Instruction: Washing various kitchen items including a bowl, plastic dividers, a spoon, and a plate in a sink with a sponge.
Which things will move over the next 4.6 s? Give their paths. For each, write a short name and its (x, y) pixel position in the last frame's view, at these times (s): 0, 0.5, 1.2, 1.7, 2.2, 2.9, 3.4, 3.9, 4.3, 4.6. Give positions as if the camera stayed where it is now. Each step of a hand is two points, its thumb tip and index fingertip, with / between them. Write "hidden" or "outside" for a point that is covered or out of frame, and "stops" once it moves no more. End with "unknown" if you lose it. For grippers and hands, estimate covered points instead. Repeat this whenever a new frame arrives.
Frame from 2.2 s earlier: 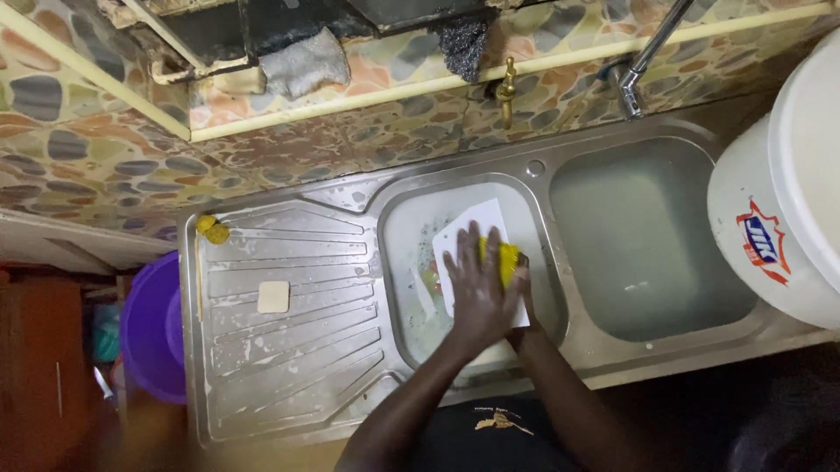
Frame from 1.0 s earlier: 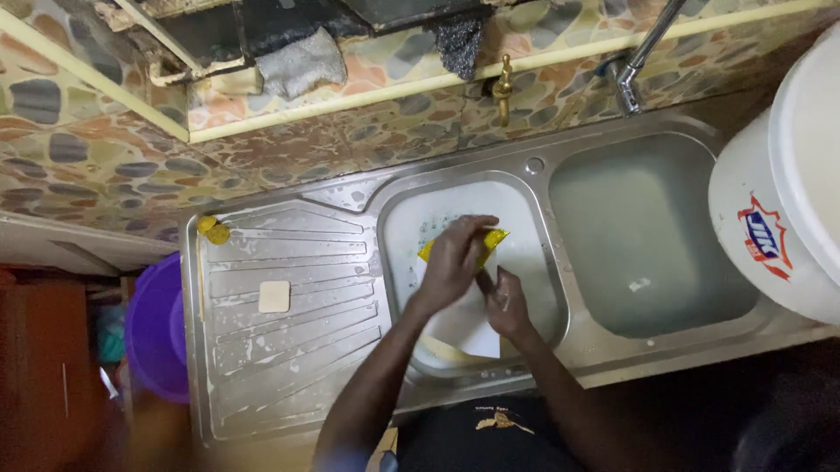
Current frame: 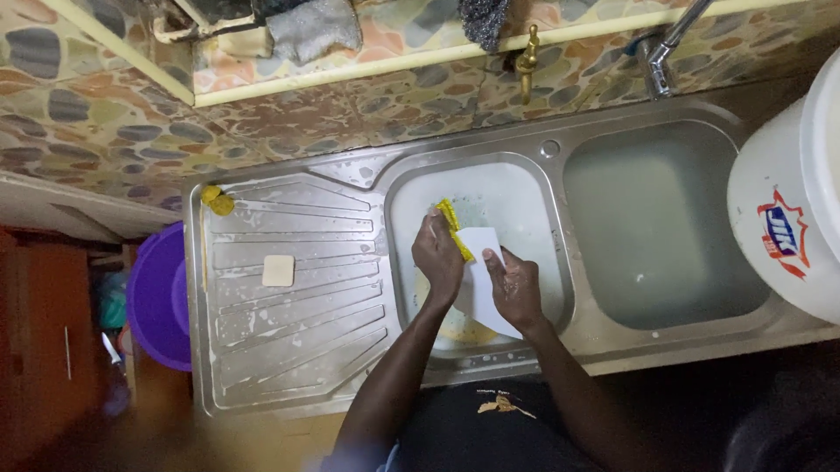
white plastic divider: (483, 278) (485, 241) (495, 286) (477, 270) (515, 251) (527, 260) (506, 252) (472, 254) (432, 265) (438, 265)
yellow sponge: (453, 229) (443, 244) (490, 229) (441, 225) (350, 238) (316, 249) stops
left hand: (436, 214)/(451, 225) (423, 220)/(446, 235) (503, 232)/(482, 231) (428, 209)/(443, 227) (364, 234)/(344, 236) (441, 233)/(450, 244) (501, 263)/(473, 225) (502, 281)/(453, 227) (439, 265)/(437, 259) (427, 264)/(422, 255)
right hand: (486, 242)/(490, 281) (515, 237)/(510, 258) (495, 260)/(502, 273) (489, 242)/(488, 267) (548, 237)/(545, 254) (560, 244)/(554, 260) (532, 241)/(544, 237) (492, 228)/(453, 242) (464, 236)/(447, 242) (499, 236)/(491, 246)

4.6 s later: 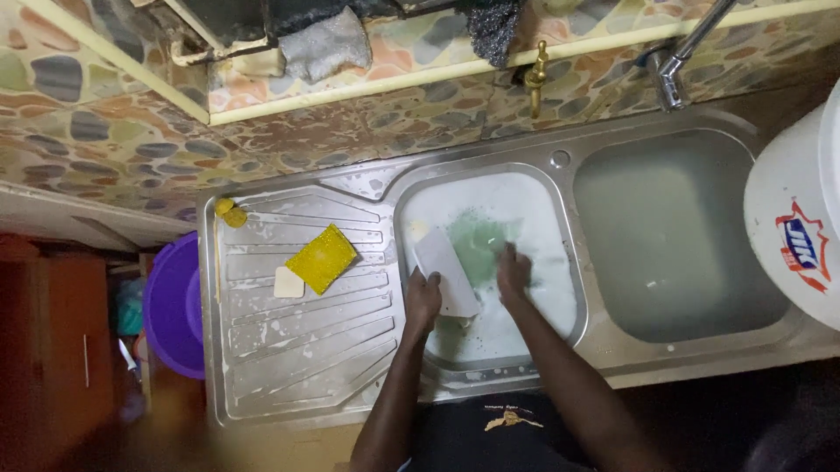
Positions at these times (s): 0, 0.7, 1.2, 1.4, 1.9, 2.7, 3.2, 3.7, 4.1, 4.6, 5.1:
white plastic divider: (445, 273) (457, 263) (443, 244) (454, 269) (438, 285) (448, 272) (449, 258) (458, 252) (441, 275) stops
left hand: (434, 271)/(429, 262) (434, 274)/(444, 279) (434, 261)/(425, 251) (426, 273)/(430, 278) (424, 279)/(432, 301) (428, 279)/(439, 299) (435, 260)/(396, 239) (453, 287)/(455, 255) (422, 266)/(430, 266) (417, 259)/(426, 271) (420, 265)/(423, 274)
right hand: (507, 242)/(499, 252) (429, 270)/(417, 254) (483, 246)/(481, 244) (483, 254)/(481, 249) (513, 245)/(515, 253) (434, 256)/(427, 230) (493, 236)/(486, 233) (493, 235)/(480, 239) (523, 239)/(519, 251) (483, 236)/(465, 231) (516, 231)/(501, 225)

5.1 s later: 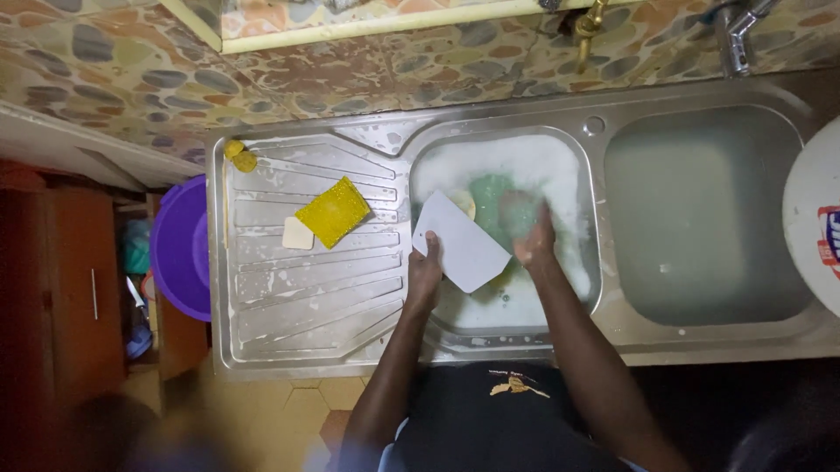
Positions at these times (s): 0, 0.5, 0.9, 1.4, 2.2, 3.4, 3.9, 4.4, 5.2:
white plastic divider: (459, 243) (465, 225) (463, 215) (532, 214) (686, 246) stops
yellow sponge: (333, 212) (333, 212) (333, 212) (333, 212) (333, 212) (333, 212) (335, 201) (332, 188) (480, 231)
white plastic serving spoon: (462, 206) (462, 206) (462, 206) (462, 206) (462, 206) (495, 238) (533, 244) (530, 245) (538, 251)
left hand: (434, 227)/(435, 237) (423, 229)/(441, 231) (436, 205)/(446, 221) (465, 220)/(470, 206) (451, 241)/(444, 229) (491, 249)/(492, 271) (360, 207)/(342, 180) (341, 201)/(327, 171) (481, 240)/(475, 231)
right hand: (535, 202)/(519, 195) (495, 223)/(503, 200) (500, 228)/(499, 215) (547, 227)/(547, 230) (653, 239)/(645, 234) (487, 231)/(478, 240) (521, 233)/(503, 236) (521, 237)/(503, 239) (525, 242)/(516, 250)

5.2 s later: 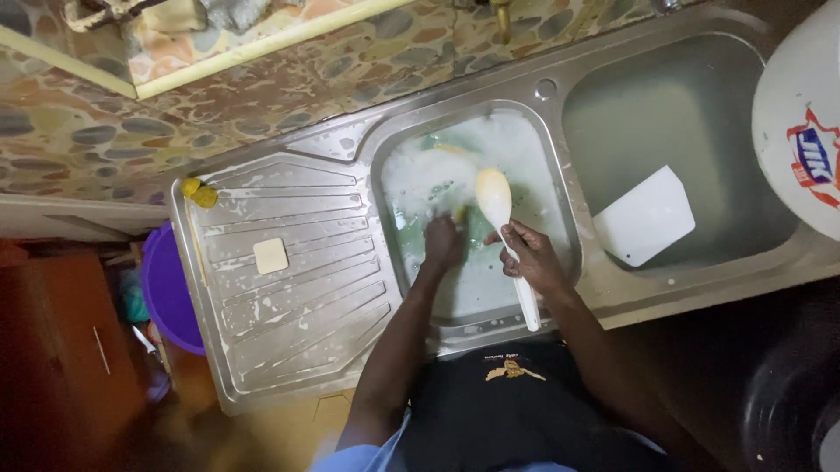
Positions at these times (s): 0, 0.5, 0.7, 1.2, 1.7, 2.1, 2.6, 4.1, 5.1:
yellow sponge: (459, 218) (477, 222) (470, 232) (428, 206) (440, 221) (446, 226) (452, 234) (352, 241) (451, 207)
white plastic serving spoon: (507, 236) (482, 248) (480, 257) (466, 257) (471, 248) (484, 237) (486, 235) (463, 274) (521, 238)
left hand: (463, 226)/(455, 219) (509, 239)/(489, 191) (494, 240)/(486, 216) (404, 186)/(417, 187) (416, 188)/(434, 197) (463, 257)/(453, 208) (455, 256)/(443, 233) (304, 235)/(350, 222) (465, 208)/(455, 199)
right hand: (500, 225)/(494, 233) (478, 234)/(474, 249) (472, 253)/(472, 270) (470, 257)/(455, 249) (471, 236)/(464, 251) (482, 226)/(478, 243) (485, 227)/(477, 237) (467, 262)/(464, 272) (512, 227)/(504, 232)

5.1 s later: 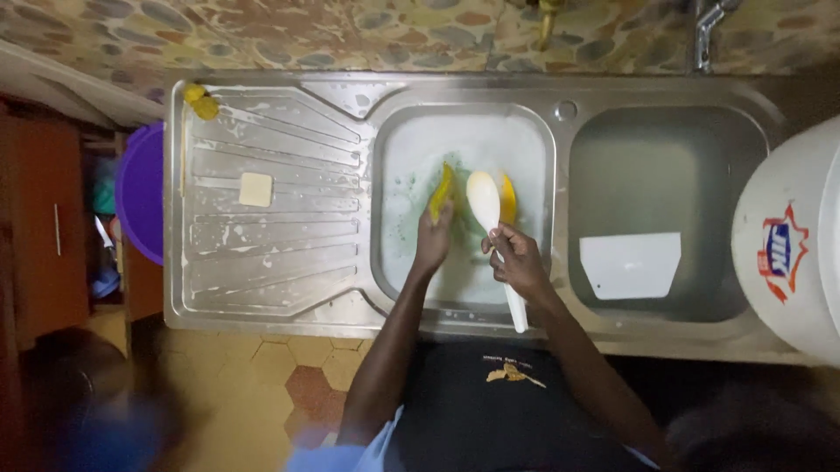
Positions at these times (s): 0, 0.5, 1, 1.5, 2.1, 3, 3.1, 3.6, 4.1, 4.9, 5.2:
yellow sponge: (441, 193) (446, 216) (473, 201) (462, 179) (457, 190) (469, 209) (474, 217) (446, 192) (467, 220) (475, 204) (444, 176)
white plastic serving spoon: (496, 241) (457, 252) (467, 278) (472, 262) (472, 262) (476, 258) (476, 254) (465, 258) (470, 266) (476, 262) (466, 255)
left hand: (453, 198)/(448, 186) (476, 239)/(471, 211) (484, 228)/(501, 205) (478, 192)/(492, 173) (476, 189)/(477, 190) (484, 222)/(481, 176) (500, 243)/(508, 200) (464, 180)/(463, 187) (484, 222)/(484, 212) (500, 225)/(503, 197) (467, 163)/(449, 190)
right hand: (492, 229)/(483, 232) (456, 249)/(451, 252) (462, 253)/(456, 264) (469, 250)/(463, 259) (469, 249)/(467, 262) (484, 234)/(476, 219) (477, 238)/(467, 227) (464, 251)/(456, 243) (464, 258)/(453, 259) (482, 236)/(471, 241) (464, 248)/(456, 240)

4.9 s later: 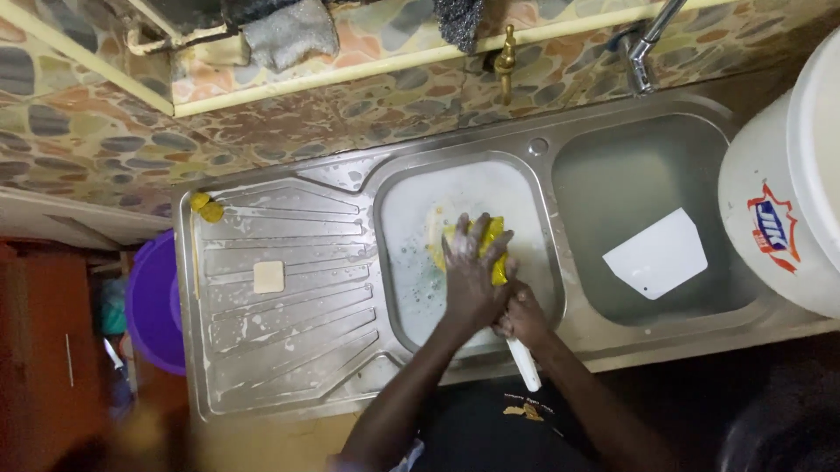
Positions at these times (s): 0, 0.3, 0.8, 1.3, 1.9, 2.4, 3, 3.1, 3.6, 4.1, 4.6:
yellow sponge: (486, 246) (452, 227) (501, 260) (493, 240) hidden hidden (466, 245) (448, 229) (451, 235) (474, 239) (417, 243)
white plastic serving spoon: (499, 302) (489, 296) (491, 277) (498, 287) (485, 276) (484, 275) (478, 280) (472, 287) (474, 285) (487, 282) (470, 281)
left hand: (515, 260)/(510, 234) (470, 210)/(458, 238) (516, 286)/(515, 256) (510, 263)/(518, 234) (477, 239)/(468, 215) (476, 248)/(453, 223) (492, 253)/(487, 220) (469, 236)/(470, 210) (474, 232)/(481, 223) (504, 253)/(505, 232) (427, 224)/(441, 232)
right hand: (499, 275)/(489, 282) (485, 290)/(475, 284) (505, 306)/(488, 299) (502, 309)/(488, 305) (497, 303)/(486, 311) (496, 302)/(484, 308) (480, 299)/(476, 292) (480, 306)/(475, 292) (489, 310)/(476, 291) (497, 315)/(488, 290) (488, 307)/(472, 308)

